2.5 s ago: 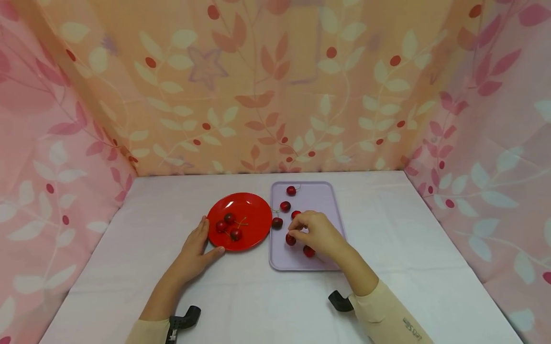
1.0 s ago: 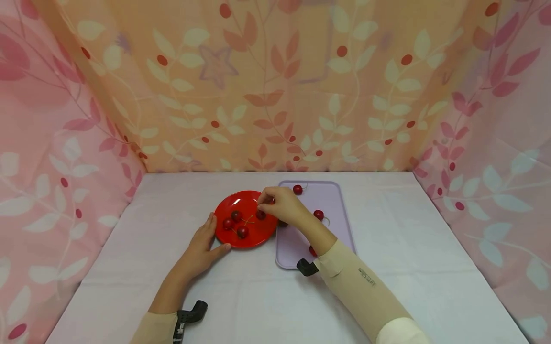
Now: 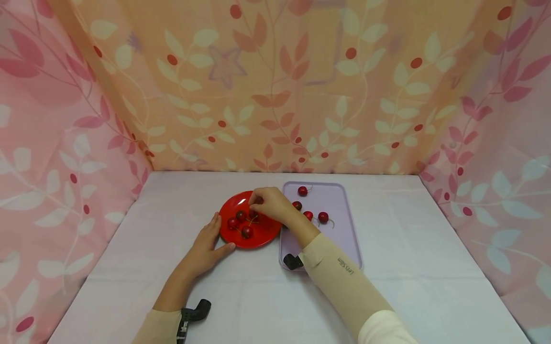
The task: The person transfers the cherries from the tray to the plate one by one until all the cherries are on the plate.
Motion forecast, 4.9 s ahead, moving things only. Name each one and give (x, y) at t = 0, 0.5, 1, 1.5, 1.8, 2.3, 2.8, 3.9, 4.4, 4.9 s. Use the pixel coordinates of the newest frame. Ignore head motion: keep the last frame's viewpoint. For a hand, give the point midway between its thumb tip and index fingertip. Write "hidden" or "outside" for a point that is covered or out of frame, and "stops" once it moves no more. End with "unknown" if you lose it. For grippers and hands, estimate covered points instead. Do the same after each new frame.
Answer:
right hand: (248, 207) (254, 208) (273, 203) (298, 209) (313, 214) (326, 212) (334, 214) (331, 225) stops

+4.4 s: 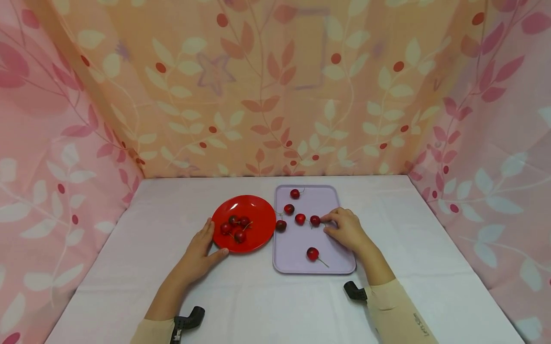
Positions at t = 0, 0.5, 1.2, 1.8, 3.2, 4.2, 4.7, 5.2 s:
bright red cherry: (300, 219) (300, 219) (300, 219) (300, 219) (306, 219) (279, 222) (263, 225) (253, 233)
red cherry with curved stem: (315, 221) (315, 222) (316, 224) (316, 232) (315, 240) stops
right hand: (323, 226) (324, 224) (324, 225) (321, 230) (308, 215) (279, 216) (262, 219) (249, 225)

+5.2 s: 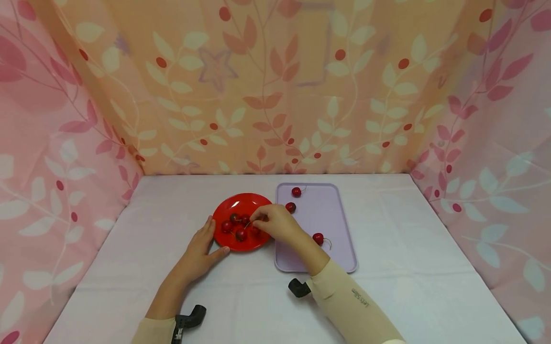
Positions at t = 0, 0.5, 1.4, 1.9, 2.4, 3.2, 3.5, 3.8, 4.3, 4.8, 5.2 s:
right hand: (251, 224) (248, 227) (276, 228) (308, 235) (326, 238) (331, 242) (330, 244) (327, 245) (329, 243) (331, 240) (331, 238)

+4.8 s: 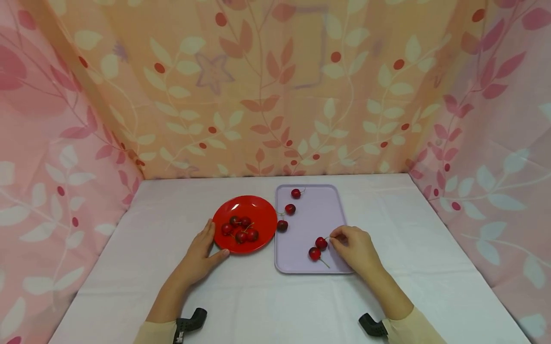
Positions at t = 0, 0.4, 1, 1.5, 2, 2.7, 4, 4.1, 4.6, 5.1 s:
red cherry with curved stem: (321, 244) (327, 240) (322, 236) (312, 226) (294, 213) (266, 212) (262, 224) (261, 228) stops
right hand: (331, 241) (331, 238) (325, 232) (313, 221) (293, 207) (262, 208) (261, 211) (263, 211) (277, 213) (297, 224)

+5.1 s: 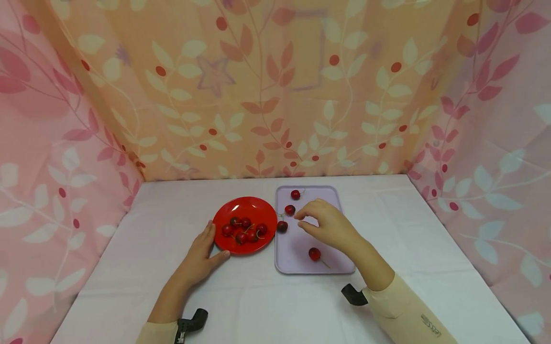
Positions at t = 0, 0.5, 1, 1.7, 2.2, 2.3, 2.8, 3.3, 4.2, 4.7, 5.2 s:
red cherry with straight stem: (314, 254) (314, 254) (314, 254) (314, 254) (315, 255) (315, 256) (314, 257) (319, 258) (308, 234) (302, 230) (292, 225)
right hand: (297, 224) (315, 242) (323, 249) (323, 261) (328, 262) (329, 261) (328, 254) (325, 247) (313, 229) (306, 225) (292, 219)

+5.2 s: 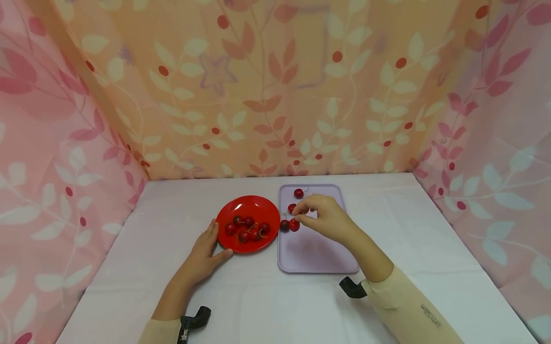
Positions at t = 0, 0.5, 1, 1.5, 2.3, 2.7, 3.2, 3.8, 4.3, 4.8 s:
red cherry with straight stem: (294, 225) (282, 219) (264, 212) (260, 216) (257, 220) stops
right hand: (294, 218) (283, 212) (265, 205) (259, 208) (260, 210) (271, 205) (283, 203) (286, 212) (284, 219) (293, 224)

